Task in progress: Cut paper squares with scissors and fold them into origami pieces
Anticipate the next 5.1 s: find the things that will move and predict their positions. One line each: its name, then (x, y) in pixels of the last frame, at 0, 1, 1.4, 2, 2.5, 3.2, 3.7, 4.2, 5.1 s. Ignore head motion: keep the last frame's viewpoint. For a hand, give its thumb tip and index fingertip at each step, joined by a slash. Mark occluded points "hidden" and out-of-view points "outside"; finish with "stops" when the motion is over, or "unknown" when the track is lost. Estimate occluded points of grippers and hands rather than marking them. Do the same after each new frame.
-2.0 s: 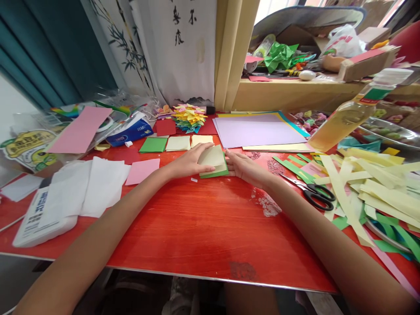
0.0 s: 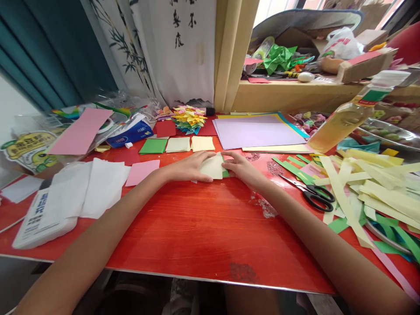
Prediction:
pale yellow paper square: (213, 166) (211, 162) (207, 155) (212, 169) (215, 166) (209, 167) (198, 129) (198, 124) (233, 166)
pale yellow paper square: hidden hidden (212, 167) hidden hidden hidden (205, 168) (194, 176) (183, 175)
pale yellow paper square: hidden hidden hidden hidden hidden hidden (191, 170) (185, 174) (173, 181)
green paper square: (226, 173) (226, 173) (226, 173) (226, 173) (226, 173) (226, 173) (220, 167) (204, 188) (213, 186)
stack of green paper squares: (216, 177) (216, 177) (216, 177) hidden hidden hidden (221, 170) (205, 190) (208, 189)
left hand: (213, 180)/(218, 154) (211, 175)/(216, 150) (207, 166)/(211, 144) (221, 179)/(219, 154) (221, 183)/(215, 156) (210, 159)/(209, 145) (195, 131)/(201, 131) (196, 128)/(203, 123) (228, 165)/(225, 168)
right hand: (221, 164)/(218, 153) (223, 164)/(219, 152) (223, 165)/(219, 152) (222, 165)/(219, 154) (223, 165)/(220, 153) (218, 165)/(217, 155) (211, 173)/(213, 152) (205, 176)/(206, 153) (246, 154)/(223, 162)

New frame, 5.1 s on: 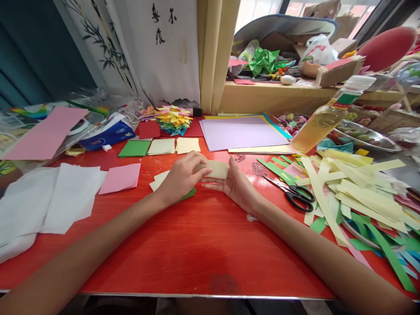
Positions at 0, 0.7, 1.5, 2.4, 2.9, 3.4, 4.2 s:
pale yellow paper square: (216, 170) (213, 171) (213, 170) (214, 170) (213, 170) (213, 170) (212, 178)
left hand: (211, 169)/(208, 172) (210, 174)/(210, 162) (212, 176)/(210, 165) (212, 177)/(210, 165) (212, 176)/(210, 166) (212, 177)/(210, 166) (211, 175)/(212, 176)
right hand: (229, 157)/(206, 167) (215, 173)/(211, 173) (215, 174)/(215, 173) (215, 173)/(215, 173) (215, 172)/(215, 174) (215, 173)/(215, 174) (209, 177)/(212, 182)

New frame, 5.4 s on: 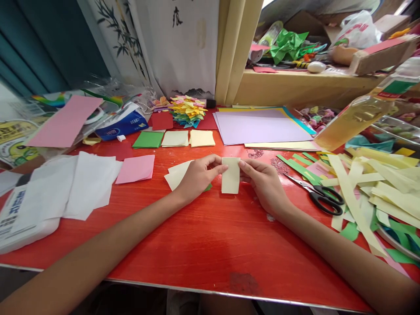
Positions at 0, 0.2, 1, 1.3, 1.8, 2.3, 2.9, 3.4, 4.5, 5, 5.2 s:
pale yellow paper square: (230, 175) (231, 176) (233, 181) (231, 190) (230, 193) (204, 155) (234, 152) (229, 152) stops
pale yellow paper square: (178, 174) (178, 174) (178, 174) (178, 174) (178, 174) (178, 174) (178, 174) (183, 182) (236, 168) (226, 185) (226, 179)
left hand: (229, 165)/(224, 172) (229, 167)/(223, 173) (229, 164)/(226, 173) (232, 167)/(231, 172) (229, 166)/(226, 174) (196, 131)/(197, 139) (198, 161)/(202, 160) (189, 176)/(188, 171) (229, 179)/(233, 173) (229, 172)/(232, 167) (227, 170)/(230, 162)
right hand: (240, 162)/(231, 164) (241, 163)/(231, 164) (239, 165)/(235, 174) (234, 170)/(232, 179) (230, 173)/(230, 184) (227, 178)/(226, 188) (243, 160)/(241, 174) (235, 166)/(226, 174) (235, 167)/(226, 167) (230, 171)/(223, 161) (230, 171)/(221, 168)

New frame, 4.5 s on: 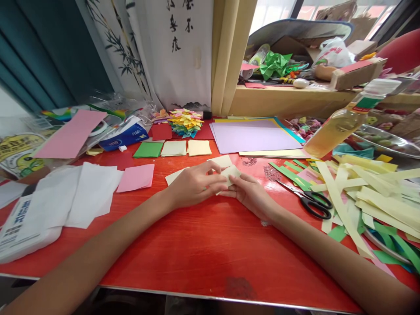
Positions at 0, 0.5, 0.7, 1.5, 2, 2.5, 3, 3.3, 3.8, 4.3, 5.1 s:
pale yellow paper square: (228, 176) (220, 191) (220, 186) (223, 188) (221, 187) (221, 179) (224, 179) (224, 180) (224, 179) (227, 171) (225, 179)
left hand: (224, 186)/(228, 180) (224, 180)/(227, 174) (222, 177)/(225, 170) (222, 173)/(224, 171) (220, 170)/(220, 170) (215, 165)/(216, 164) (218, 169)/(217, 166) (218, 170)/(217, 166) (217, 171)/(221, 162) (220, 174)/(219, 170) (226, 183)/(224, 184)
right hand: (229, 175)/(221, 174) (224, 179)/(219, 169) (225, 178)/(217, 176) (227, 177)/(224, 190) (225, 180)/(223, 193) (217, 192)/(216, 176) (222, 185)/(219, 185) (222, 186)/(219, 186) (222, 186)/(219, 186) (233, 174)/(232, 171) (233, 174)/(233, 179)

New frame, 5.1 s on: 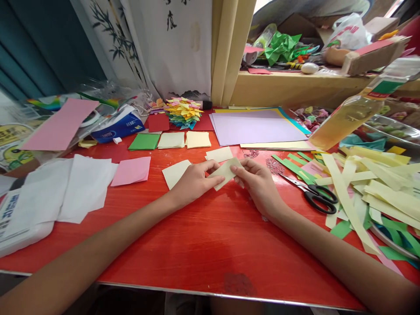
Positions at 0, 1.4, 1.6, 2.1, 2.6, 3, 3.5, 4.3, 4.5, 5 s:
pale yellow paper square: (225, 173) (214, 187) (210, 177) (206, 171) (227, 164) (232, 160) stops
pale yellow paper square: (175, 172) (175, 172) (175, 172) (175, 172) (182, 180) (181, 180) (204, 171) (227, 163) (229, 162) (220, 182)
left hand: (225, 177)/(224, 178) (217, 162)/(213, 170) (210, 154)/(207, 164) (208, 148)/(208, 155) (191, 178)/(187, 162) (185, 170)/(185, 163) (206, 153)/(203, 147) (218, 181)/(233, 170) (216, 182)/(230, 169) (224, 169)/(232, 158)
right hand: (234, 167)/(233, 173) (220, 180)/(223, 194) (221, 178)/(219, 195) (220, 177)/(218, 182) (234, 164)/(235, 185) (226, 171)/(228, 190) (222, 176)/(213, 174) (238, 164)/(227, 170) (245, 158)/(228, 167) (229, 172)/(218, 177)

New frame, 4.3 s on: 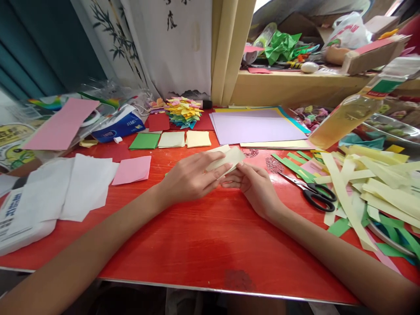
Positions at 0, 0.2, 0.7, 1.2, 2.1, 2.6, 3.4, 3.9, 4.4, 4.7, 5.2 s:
pale yellow paper square: (226, 161) (228, 161) (220, 180) (220, 181) (220, 183) (220, 185) (227, 176) (218, 185) (217, 185) (219, 180) (241, 149)
left hand: (217, 179)/(233, 168) (216, 180)/(230, 168) (224, 167)/(232, 157) (223, 167)/(232, 159) (222, 169)/(223, 162) (220, 164)/(216, 170) (226, 180)/(214, 185) (222, 166)/(218, 171) (223, 170)/(231, 168) (221, 167)/(225, 159) (198, 157)/(201, 157)
right hand: (238, 162)/(227, 168) (244, 156)/(227, 165) (229, 170)/(218, 175) (230, 169)/(219, 174) (226, 171)/(223, 180) (225, 173)/(226, 184) (234, 166)/(227, 171) (226, 172)/(225, 183) (223, 173)/(219, 182) (231, 167)/(228, 178) (257, 149)/(250, 158)

